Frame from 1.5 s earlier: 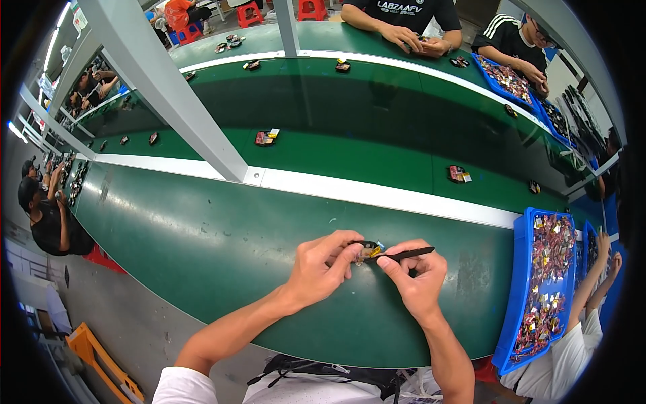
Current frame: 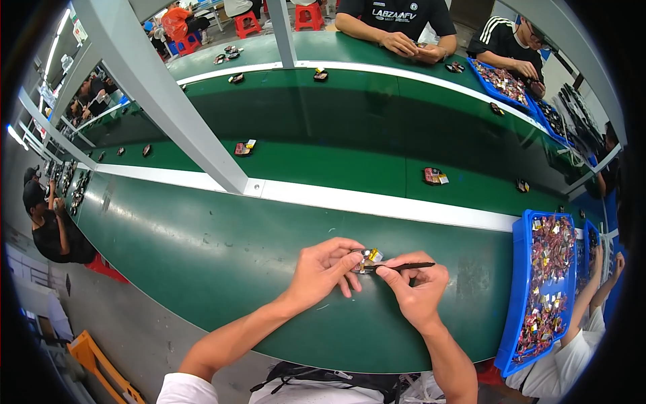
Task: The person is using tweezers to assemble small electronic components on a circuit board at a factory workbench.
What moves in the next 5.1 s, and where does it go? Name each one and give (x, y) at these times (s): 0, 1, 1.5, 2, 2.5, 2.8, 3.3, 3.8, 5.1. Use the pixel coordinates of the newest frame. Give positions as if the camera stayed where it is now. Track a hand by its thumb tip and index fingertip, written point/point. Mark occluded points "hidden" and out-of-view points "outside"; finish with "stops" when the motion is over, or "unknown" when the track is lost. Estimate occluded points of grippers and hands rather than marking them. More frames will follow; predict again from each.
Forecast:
black tweezers: (404, 267) (403, 269) (405, 270) (402, 272) (400, 273) (399, 275) (397, 282) (404, 266) (407, 255)
black shell with circuit board and battery: (367, 261) (366, 261) (361, 255) (360, 257) (358, 258) (361, 259) (362, 261) (364, 230) (270, 147)
black shell with circuit board and battery: (435, 177) (435, 177) (435, 177) (435, 177) (435, 177) (435, 177) (435, 177) (435, 177) (361, 163)
left hand: (358, 256)/(363, 249) (358, 254)/(364, 249) (357, 251)/(361, 242) (356, 251)/(361, 244) (355, 251)/(360, 246) (358, 253)/(363, 247) (363, 258)/(367, 248) (355, 217)/(356, 213) (355, 153)/(347, 157)
right hand: (382, 267)/(389, 263) (382, 268)/(389, 264) (383, 267)/(390, 264) (381, 270)/(388, 268) (380, 271)/(388, 266) (379, 273)/(385, 269) (378, 276)/(381, 276) (390, 261)/(394, 258) (390, 256)/(398, 251)

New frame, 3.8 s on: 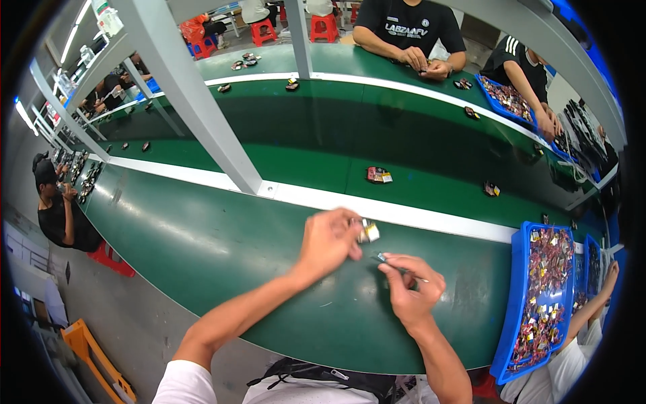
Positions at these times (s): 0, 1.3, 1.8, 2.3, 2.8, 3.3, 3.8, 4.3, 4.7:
black tweezers: (402, 270) (405, 260) (409, 260) (416, 264) (412, 267) (413, 263) (419, 261) (424, 262) (432, 266)
black shell with circuit board and battery: (364, 231) (283, 151) stops
black shell with circuit board and battery: (378, 175) (358, 177) (358, 201) (360, 262) (371, 255) (377, 254) (400, 250) (407, 253) (423, 255)
left hand: (357, 222)/(358, 219) (360, 163)/(353, 166) (363, 187)/(359, 189) (362, 254)/(365, 246) (368, 260)/(373, 251) (371, 262)/(376, 250) (376, 263)/(382, 251) (381, 259)/(386, 251) (389, 259)/(394, 254)
right hand: (388, 264)/(393, 261) (389, 260)/(397, 255) (393, 261)/(398, 253) (396, 266)/(403, 259) (393, 269)/(401, 265) (397, 268)/(402, 262) (401, 266)/(405, 260) (406, 267)/(411, 261) (413, 268)/(419, 264)

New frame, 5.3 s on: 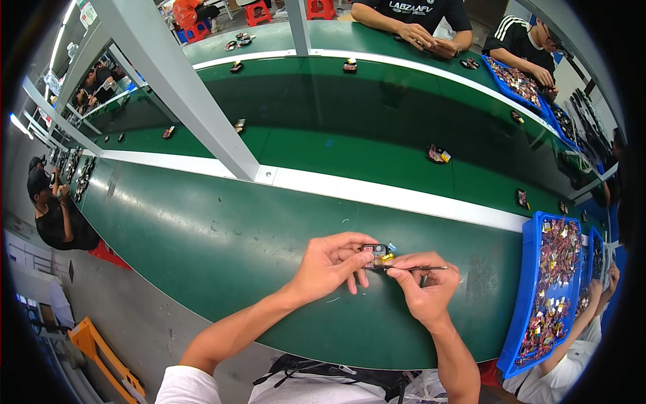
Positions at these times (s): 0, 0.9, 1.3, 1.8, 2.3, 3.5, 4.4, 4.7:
black tweezers: (414, 269) (422, 283) (426, 288) (436, 286) (443, 289) (474, 270) (473, 278) (480, 271)
black shell with circuit board and battery: (376, 258) (410, 266) (423, 269) (444, 271) (454, 271) (413, 120) (461, 174) (461, 174)
black shell with circuit board and battery: (437, 155) (437, 155) (437, 155) (437, 155) (437, 155) (437, 155) (429, 168) (435, 260)
left hand: (368, 254)/(376, 243) (385, 255)/(389, 248) (391, 256)/(392, 251) (403, 259)/(405, 251) (413, 263)/(412, 255) (373, 118)/(359, 120) (424, 160)/(417, 165) (430, 249)/(428, 247)
right hand: (391, 267)/(398, 263) (401, 277)/(406, 275) (406, 281)/(412, 282) (417, 280)/(423, 280) (424, 281)/(429, 282) (460, 268)/(470, 264) (461, 278)/(470, 272) (467, 276)/(474, 266)

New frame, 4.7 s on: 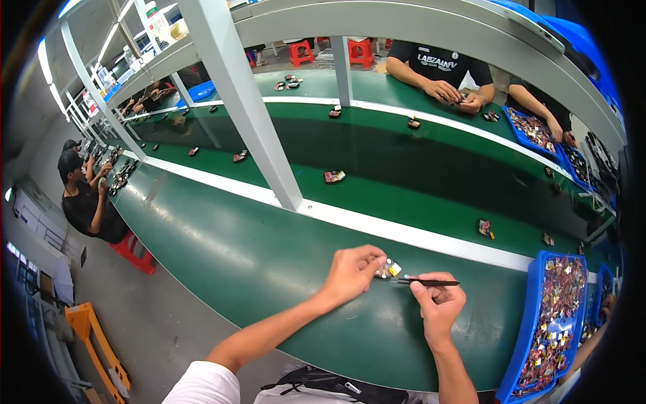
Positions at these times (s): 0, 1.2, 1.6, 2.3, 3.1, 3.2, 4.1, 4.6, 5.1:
black tweezers: (427, 283) (431, 282) (434, 279) (438, 279) (436, 294) (436, 294) (432, 295) (430, 306) (427, 303)
black shell with circuit board and battery: (387, 269) (403, 272) (405, 270) (410, 274) (415, 274) (415, 274) (418, 274) (421, 273) (425, 274)
left hand: (383, 259)/(384, 259) (393, 269)/(396, 265) (396, 273)/(399, 264) (399, 272)/(402, 267) (403, 273)/(408, 272) stops
right hand: (413, 286)/(421, 277) (415, 283)/(421, 278) (419, 279)/(423, 276) (420, 284)/(424, 277) (418, 291)/(424, 289) (418, 291)/(424, 289) (416, 293)/(423, 290) (414, 295)/(416, 297) (413, 291)/(416, 293)

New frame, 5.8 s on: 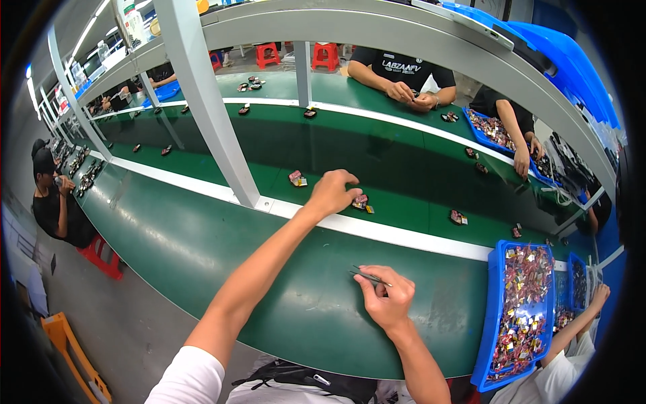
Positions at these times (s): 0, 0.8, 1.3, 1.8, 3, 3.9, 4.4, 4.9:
black tweezers: (371, 278) (387, 269) (389, 271) (388, 269) (388, 269) (394, 276) stops
black shell with circuit board and battery: (361, 203) (351, 250) (351, 250) (354, 249) (353, 260) (360, 258) stops
left hand: (357, 191)/(352, 182) (346, 242)/(344, 244) (349, 258)/(346, 259) (349, 257)/(347, 255) (350, 261)/(352, 262) (352, 258)/(360, 257) stops
right hand: (361, 276)/(367, 272) (372, 272)/(378, 267) (372, 271)/(379, 268) (373, 269)/(378, 266) (371, 273)/(376, 267) (376, 273)/(383, 271) (373, 276)/(378, 273) (370, 278)/(377, 275)

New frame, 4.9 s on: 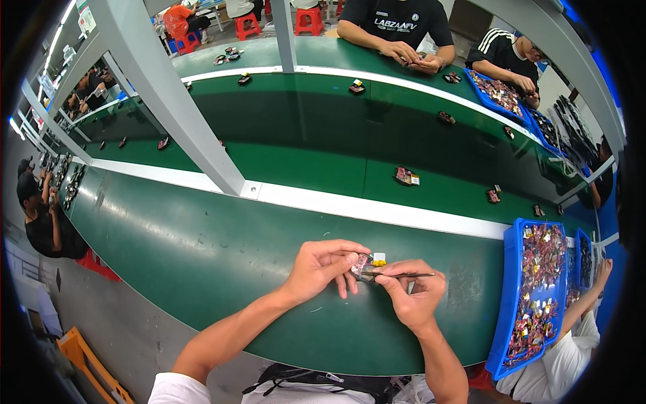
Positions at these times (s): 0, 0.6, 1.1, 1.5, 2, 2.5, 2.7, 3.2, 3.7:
black tweezers: (403, 275) (401, 271) (399, 276) (390, 281) (390, 291) (384, 296) (380, 294) (391, 268) (385, 275)
black shell with circuit board and battery: (364, 267) (363, 268) (363, 261) (362, 263) (365, 264) (358, 267) (358, 267) (300, 152) (288, 151)
left hand: (354, 254)/(367, 251) (356, 257)/(366, 256) (351, 250)/(362, 249) (352, 251)/(362, 250) (360, 262)/(367, 248) (356, 262)/(358, 253) (355, 261)/(357, 255) (303, 153)/(296, 153) (339, 161)/(330, 162)
right hand: (378, 274)/(386, 270) (378, 272)/(385, 268) (377, 276)/(386, 271) (373, 278)/(380, 276) (371, 280)/(375, 281) (364, 282)/(365, 284) (362, 281)/(364, 282) (378, 265)/(387, 261) (372, 271)/(381, 269)

